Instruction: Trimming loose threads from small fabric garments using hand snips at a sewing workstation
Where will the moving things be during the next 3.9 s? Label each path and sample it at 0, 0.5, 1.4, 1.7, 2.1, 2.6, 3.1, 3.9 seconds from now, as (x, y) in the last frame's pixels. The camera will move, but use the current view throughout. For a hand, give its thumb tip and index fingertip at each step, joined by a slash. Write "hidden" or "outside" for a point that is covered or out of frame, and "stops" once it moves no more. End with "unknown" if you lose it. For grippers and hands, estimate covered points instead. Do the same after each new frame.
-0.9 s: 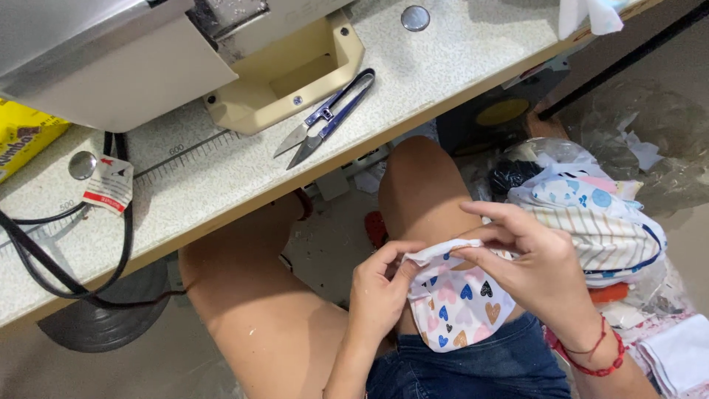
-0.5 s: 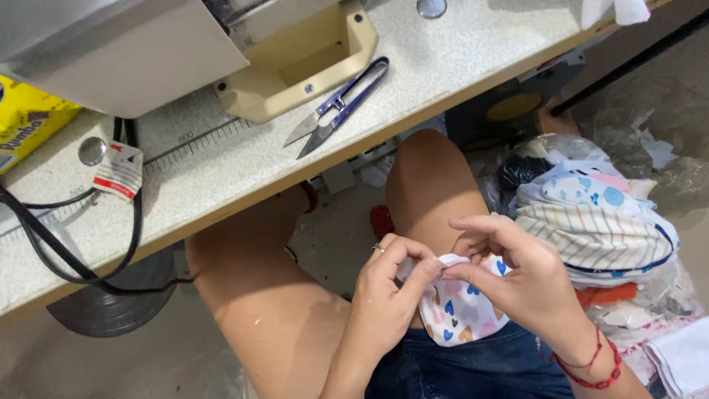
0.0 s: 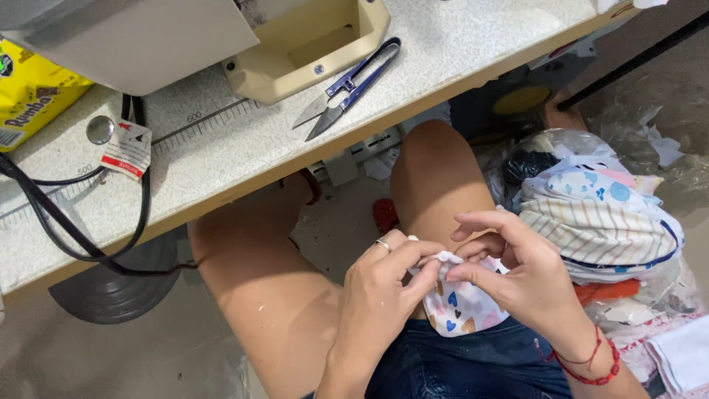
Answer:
white baby bib with colorful hearts: (462, 294) (456, 291) (463, 291) (482, 250) (473, 252) (466, 243) (463, 234) (459, 230)
left hand: (432, 262)/(440, 254) (419, 257)/(433, 251) (485, 238)/(481, 220) (449, 269)/(428, 267) (436, 272)/(425, 270) (424, 260)/(436, 244) (439, 211)/(431, 214) (426, 199)/(406, 195)
right hand: (451, 278)/(459, 221) (441, 281)/(439, 242) (451, 267)/(467, 221) (514, 177)/(515, 186) (514, 135)/(510, 144) (499, 133)/(498, 130) (503, 277)/(507, 260) (501, 270)/(492, 262)

